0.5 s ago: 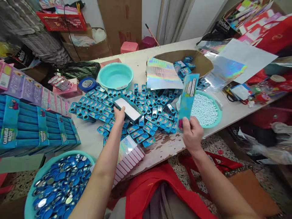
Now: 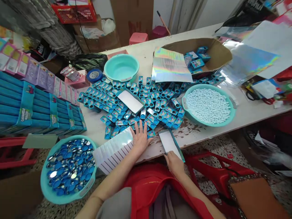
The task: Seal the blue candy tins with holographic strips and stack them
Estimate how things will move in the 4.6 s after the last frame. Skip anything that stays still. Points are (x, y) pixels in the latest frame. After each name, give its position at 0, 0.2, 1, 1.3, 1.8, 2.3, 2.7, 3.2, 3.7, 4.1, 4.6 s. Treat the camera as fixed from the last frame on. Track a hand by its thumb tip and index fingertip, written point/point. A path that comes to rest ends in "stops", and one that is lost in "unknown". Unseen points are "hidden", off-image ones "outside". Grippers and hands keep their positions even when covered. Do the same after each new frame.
blue display tray with white interior: (171, 145) (170, 142) (175, 149) (175, 149) (175, 149) (174, 151) (171, 152) (172, 151) (175, 153) (175, 148) (177, 144)
bunch of blue candy tins: hidden hidden hidden hidden (171, 127) (170, 126) (171, 126) (176, 134) (168, 138) (168, 132) (171, 130)
left hand: (152, 137)/(147, 125) (150, 137)/(153, 133) (159, 135)/(155, 132) (157, 138)/(152, 135) (155, 141)/(152, 137) (165, 155)/(163, 148) (163, 152)/(157, 142) (164, 149)/(160, 141) (165, 147)/(164, 141) (168, 143)/(166, 137) (146, 134)/(140, 124)
right hand: (167, 154)/(168, 157) (165, 148)/(165, 146) (179, 126)/(171, 123) (176, 128)/(169, 121) (175, 127)/(168, 123) (174, 133)/(166, 121) (177, 133)/(162, 126) (183, 141)/(170, 128) (176, 145)/(160, 128) (171, 139)/(163, 125) (154, 145)/(157, 133)

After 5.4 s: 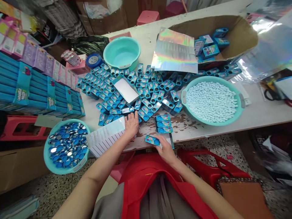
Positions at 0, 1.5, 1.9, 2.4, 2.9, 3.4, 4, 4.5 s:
pair of blue candy tins: (152, 141) (156, 136) (152, 134) (151, 133) (152, 135) (147, 137) (166, 140) (172, 139)
blue candy tin: hidden hidden hidden hidden hidden (141, 126) (148, 130) (158, 145)
left hand: (138, 124)/(137, 111) (148, 128)/(143, 120) (138, 138)/(151, 128) (144, 138)/(156, 132) (147, 138)/(155, 131) (134, 125)/(139, 126) (137, 128)/(142, 128) (138, 146)/(144, 140)
right hand: (156, 144)/(151, 137) (152, 139)/(157, 137) (150, 143)/(156, 132) (142, 142)/(158, 129) (148, 142)/(154, 130) (144, 141)/(151, 131) (164, 146)/(166, 132) (167, 141)/(170, 131)

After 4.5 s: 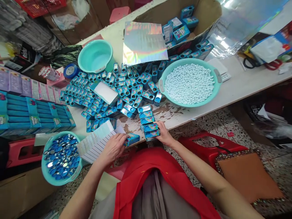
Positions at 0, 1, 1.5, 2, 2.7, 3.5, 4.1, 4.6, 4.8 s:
blue display tray with white interior: (150, 128) (153, 131) (152, 130) (148, 129) (147, 128) (147, 127) (147, 125) (152, 123) (147, 121)
blue candy tin: (132, 139) (160, 138) (149, 139) (149, 139) (149, 139) (150, 138) (151, 135) stops
left hand: (122, 144)/(129, 137) (156, 143)/(158, 135) (144, 132)/(144, 125) (150, 133)/(139, 123) (145, 132)/(136, 123) (155, 142)/(153, 133) (148, 133)/(140, 120) unknown
right hand: (153, 133)/(152, 123) (157, 145)/(159, 122) (152, 142)/(159, 121) (151, 141)/(155, 124) (153, 137)/(154, 125) (154, 138)/(155, 124) (157, 130)/(156, 119) (154, 120)/(159, 111) (148, 122)/(150, 113)

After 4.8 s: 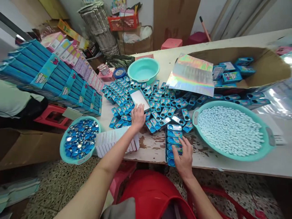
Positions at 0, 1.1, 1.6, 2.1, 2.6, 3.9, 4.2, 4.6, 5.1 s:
blue display tray with white interior: (140, 100) (152, 110) (152, 110) (152, 110) (154, 111) (156, 115) stops
bunch of blue candy tins: hidden (120, 113) (120, 114) (118, 113) (110, 108) (153, 96) stops
left hand: (145, 114)/(145, 108) (126, 109)/(115, 104) (122, 111)/(117, 100) (122, 115)/(118, 104) (114, 112)/(110, 102) (111, 98)/(108, 99) (114, 99)/(107, 97) (118, 102)/(112, 101) (124, 106)/(116, 96)
right hand: (174, 147)/(178, 139) (124, 116)/(127, 113) (121, 120)/(125, 116) (123, 120)/(124, 116) (157, 117)/(162, 114) (161, 121)/(162, 119) stops

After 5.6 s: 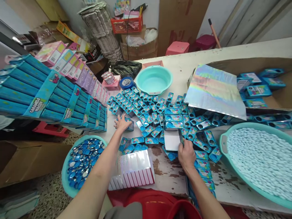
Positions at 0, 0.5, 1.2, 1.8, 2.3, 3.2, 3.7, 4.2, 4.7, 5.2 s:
blue display tray with white interior: (173, 135) (174, 135) (178, 139) (178, 139) (174, 129) stops
pink box covered in holographic strips: (132, 170) (132, 170) (132, 170) (132, 170) (132, 170) (133, 169) (132, 164) (129, 159) stops
bunch of blue candy tins: (126, 123) (126, 125) (177, 136) (180, 137) (176, 136) stops
thin holographic sealing strip: hidden hidden hidden hidden hidden hidden hidden (146, 157) (168, 148) (174, 139)
left hand: (132, 122)/(125, 115) (131, 125)/(122, 118) (176, 147)/(189, 127) (178, 146)/(192, 127) unknown
right hand: (183, 142)/(181, 139) (182, 142)/(181, 138) (186, 147)/(182, 140) (185, 148)/(182, 136) (195, 136)/(192, 128) (149, 159)/(152, 152) (147, 154)/(148, 145) (150, 160)/(148, 160) (172, 148)/(173, 148) (178, 140)/(184, 141)

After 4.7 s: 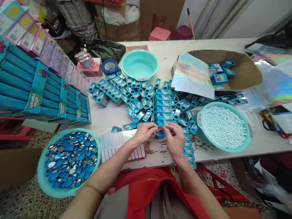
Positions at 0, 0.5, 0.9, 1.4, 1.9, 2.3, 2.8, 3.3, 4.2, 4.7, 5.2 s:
thin holographic sealing strip: (160, 128) (164, 120) (165, 123) (165, 123) (165, 123) (165, 123) (165, 123) (165, 123) (165, 123) hidden hidden
thin holographic sealing strip: hidden hidden hidden hidden hidden hidden hidden hidden (134, 136) (154, 125) (164, 115)
left hand: (158, 128)/(159, 129) (155, 124)/(156, 118) (133, 133)/(132, 128) (130, 132)/(129, 133) (130, 130)/(131, 133) (131, 129)/(130, 131) (130, 129)/(131, 131) (131, 129)/(131, 131) (130, 127)/(130, 129) (151, 125)/(153, 126) (154, 117)/(155, 114)
right hand: (165, 127)/(164, 127) (168, 121)/(172, 121) (158, 130)/(160, 126) (135, 139)/(132, 133) (134, 141)/(133, 134) (136, 136)/(135, 129) (135, 140)/(133, 134) (135, 138)/(133, 131) (136, 138)/(137, 138) (158, 124)/(158, 124) (167, 114)/(173, 112)

